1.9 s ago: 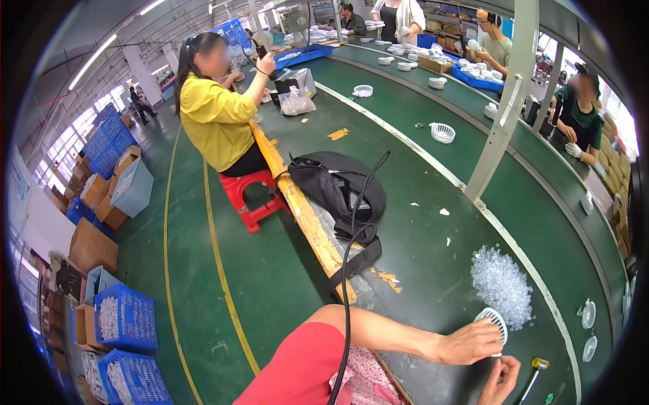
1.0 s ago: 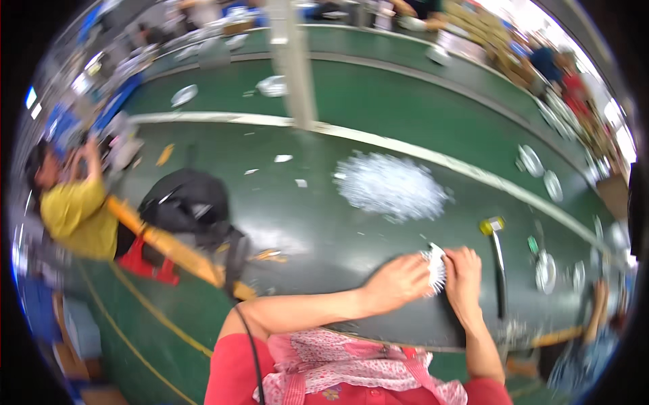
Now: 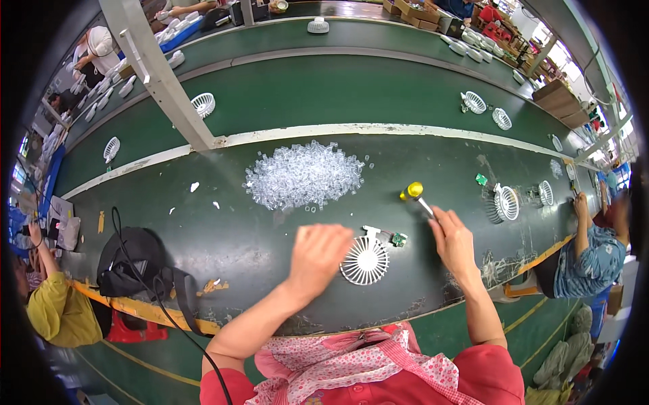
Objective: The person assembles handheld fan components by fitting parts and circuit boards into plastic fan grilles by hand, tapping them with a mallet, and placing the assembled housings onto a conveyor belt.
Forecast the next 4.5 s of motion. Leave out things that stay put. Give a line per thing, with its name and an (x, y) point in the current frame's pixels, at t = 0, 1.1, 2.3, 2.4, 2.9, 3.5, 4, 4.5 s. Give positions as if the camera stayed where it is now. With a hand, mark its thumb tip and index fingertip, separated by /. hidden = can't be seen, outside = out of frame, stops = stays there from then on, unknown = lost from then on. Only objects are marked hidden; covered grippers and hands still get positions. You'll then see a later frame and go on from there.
yellow-headed mallet: (430, 212) (453, 210) stops
white fan grille with circuit board: (363, 260) (351, 254) (364, 251) (362, 254) (402, 256) (380, 253) (405, 241) (429, 231)
left hand: (349, 247)/(348, 235) (329, 221)/(335, 213) (338, 227)/(341, 211) (334, 224)/(340, 213) (342, 241)/(350, 230) (339, 231)/(345, 227) (341, 238)/(343, 226) (346, 248)/(357, 230)
right hand: (432, 224)/(432, 209) (359, 233)/(360, 223) (361, 227)/(362, 220) (360, 229)/(361, 221) (358, 237)/(345, 239) (357, 236)/(359, 225) (362, 235)/(365, 227) (363, 246)/(362, 239)

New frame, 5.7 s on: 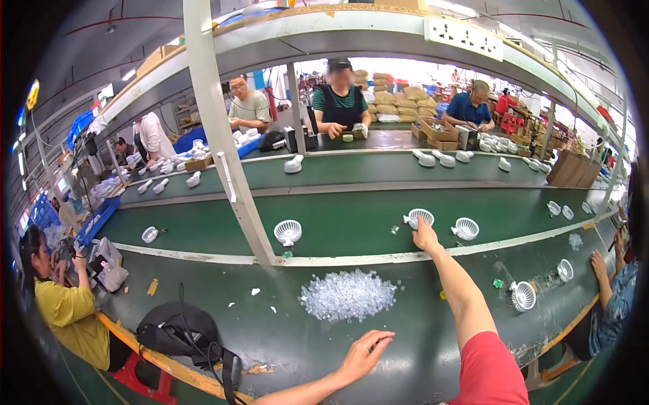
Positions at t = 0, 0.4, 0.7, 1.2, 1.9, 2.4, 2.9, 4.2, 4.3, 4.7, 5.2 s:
white fan grille with circuit board: (420, 219) (419, 226) (390, 337) (355, 329) (361, 322) (378, 345) (397, 334) (394, 348) (392, 351) (395, 336) (391, 338)
left hand: (387, 341)/(392, 333) (384, 341)/(390, 331) (387, 364)/(404, 353) (377, 348)/(382, 340) (371, 340)/(373, 334) (377, 346)/(374, 338) (390, 362)/(388, 343) (345, 323)/(344, 318) (344, 324)/(343, 320) (361, 323)/(363, 319) (364, 329)/(369, 322)
right hand: (415, 233)/(418, 219) (426, 249)/(426, 243) (414, 349)/(405, 348) (390, 345)/(381, 331) (386, 336)/(385, 332) (389, 342)/(384, 337) (430, 323)/(431, 309) (399, 334)/(396, 329) (394, 336)/(392, 332) (395, 327)/(394, 321) (387, 331)/(387, 325)

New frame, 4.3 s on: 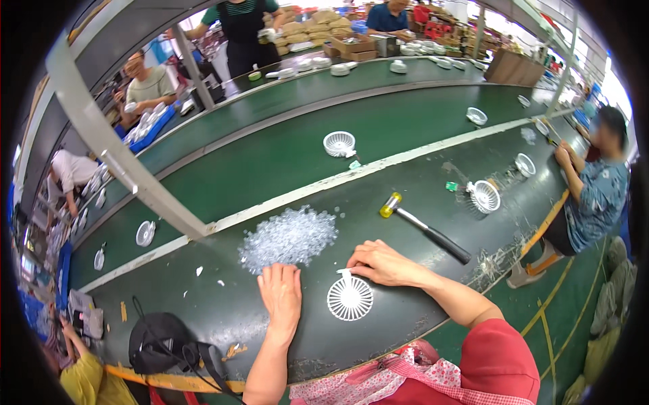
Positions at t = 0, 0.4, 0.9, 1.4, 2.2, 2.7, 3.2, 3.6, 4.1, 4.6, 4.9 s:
white fan grille with circuit board: (350, 299) (342, 286) (335, 291) (355, 294) (402, 122) stops
white fan grille with circuit board: (485, 196) (485, 196) (485, 196) (485, 196) (485, 196) (449, 189) (340, 280) (303, 273) (306, 273) (315, 272) (322, 278)
left hand: (298, 273)/(295, 269) (312, 270)/(314, 263) (318, 274)/(322, 265) (329, 280)/(329, 272) (326, 277)/(329, 267) (337, 284)/(338, 272) (356, 306)/(366, 293) (331, 293)/(336, 275) (325, 286)/(326, 273) (334, 288)/(329, 282) (339, 291)/(333, 286)
right hand: (355, 272)/(353, 268) (350, 264)/(348, 257) (343, 271)/(342, 264) (343, 273)/(339, 270) (418, 178)/(423, 164) (450, 216)/(451, 212) (373, 284)/(356, 274) (342, 291)/(338, 280) (339, 285)/(339, 278) (345, 281)/(337, 278) (350, 288)/(343, 282)

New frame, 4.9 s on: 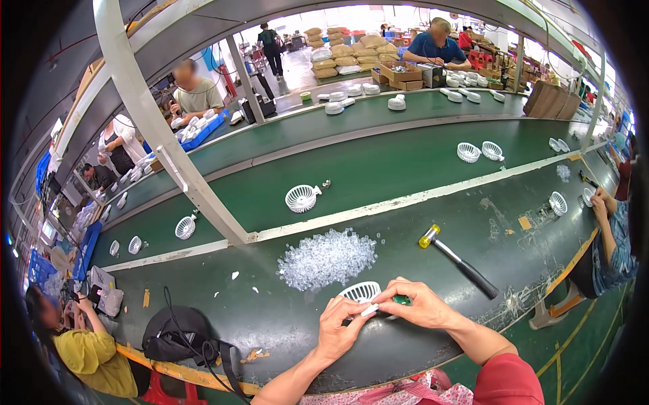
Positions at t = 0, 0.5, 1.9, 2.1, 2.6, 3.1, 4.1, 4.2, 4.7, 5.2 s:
yellow-headed mallet: (457, 259) (457, 259) (453, 268) (426, 286) (456, 259) stops
white fan grille with circuit board: (358, 298) (361, 297) (384, 309) (387, 314) (383, 322) (379, 326) (369, 314) (369, 315) (377, 314) (394, 205)
left hand: (371, 313)/(365, 307) (372, 313)/(364, 309) (388, 330)/(385, 311) (388, 326)/(386, 313) (346, 290)/(345, 284) (342, 287)/(341, 282) (351, 291)/(354, 282) (352, 293)/(355, 284) (359, 298)/(359, 293) (362, 292)/(364, 283)
right hand: (382, 310)/(376, 304) (381, 310)/(378, 303) (448, 276)/(443, 257) (429, 291)/(426, 279) (397, 295)/(390, 284) (382, 302)/(379, 296) (376, 296)/(373, 288) (375, 296)/(373, 288) (378, 295)/(374, 289) (412, 193)/(411, 186)

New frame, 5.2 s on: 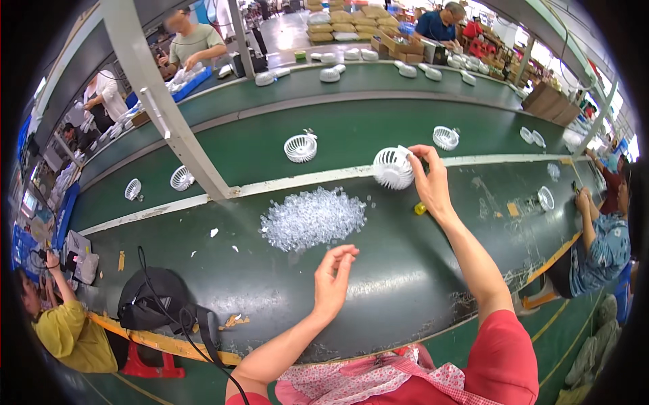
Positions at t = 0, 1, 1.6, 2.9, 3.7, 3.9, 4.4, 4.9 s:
yellow-headed mallet: (436, 225) (436, 225) (436, 225) (436, 225) (436, 225) (447, 229) (411, 258) (434, 238)
white fan grille with circuit board: (393, 168) (483, 145) stops
white fan grille with circuit board: (300, 148) (380, 257) (377, 274) (346, 254) (375, 271) (375, 270) (375, 270) (363, 278)
left hand: (349, 257)/(351, 247) (381, 288)/(372, 254) (374, 304)/(381, 282) (351, 276)/(347, 269) (366, 293)/(365, 272) (368, 294)/(366, 272) (370, 294)/(367, 273) (330, 254)/(329, 247)
right hand: (408, 160)/(408, 153) (376, 273)/(377, 265) (382, 302)/(383, 264) (367, 268)/(357, 263) (390, 257)/(386, 245) (435, 236)/(438, 218) (414, 258)/(408, 241) (391, 257)/(383, 244)

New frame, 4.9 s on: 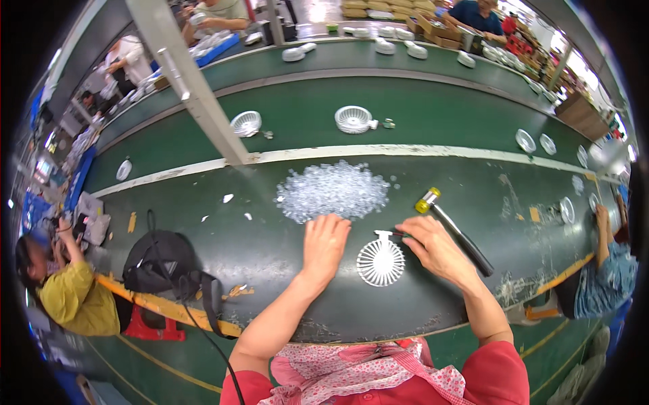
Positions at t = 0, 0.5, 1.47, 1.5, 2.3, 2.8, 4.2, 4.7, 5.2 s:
white fan grille with circuit board: (380, 262) (377, 270) (401, 258) (402, 258) (396, 274) (407, 279) (500, 122) stops
white fan grille with circuit board: (245, 124) (245, 124) (245, 124) (245, 124) (245, 124) (245, 124) (381, 254) (363, 246) (345, 234)
left hand: (348, 231)/(348, 224) (364, 240)/(360, 235) (363, 242)/(367, 233) (363, 243)/(367, 234) (366, 245)/(368, 239) (368, 246)/(370, 239) (381, 274)/(390, 258) (369, 266)/(377, 256) (354, 252)/(360, 242)
right hand: (410, 243)/(404, 228) (395, 244)/(396, 238) (385, 246)/(387, 237) (385, 246)/(386, 238) (388, 246)/(391, 241) (388, 245)/(389, 242) (388, 272)/(387, 257) (382, 264)/(380, 235) (372, 265)/(371, 258)

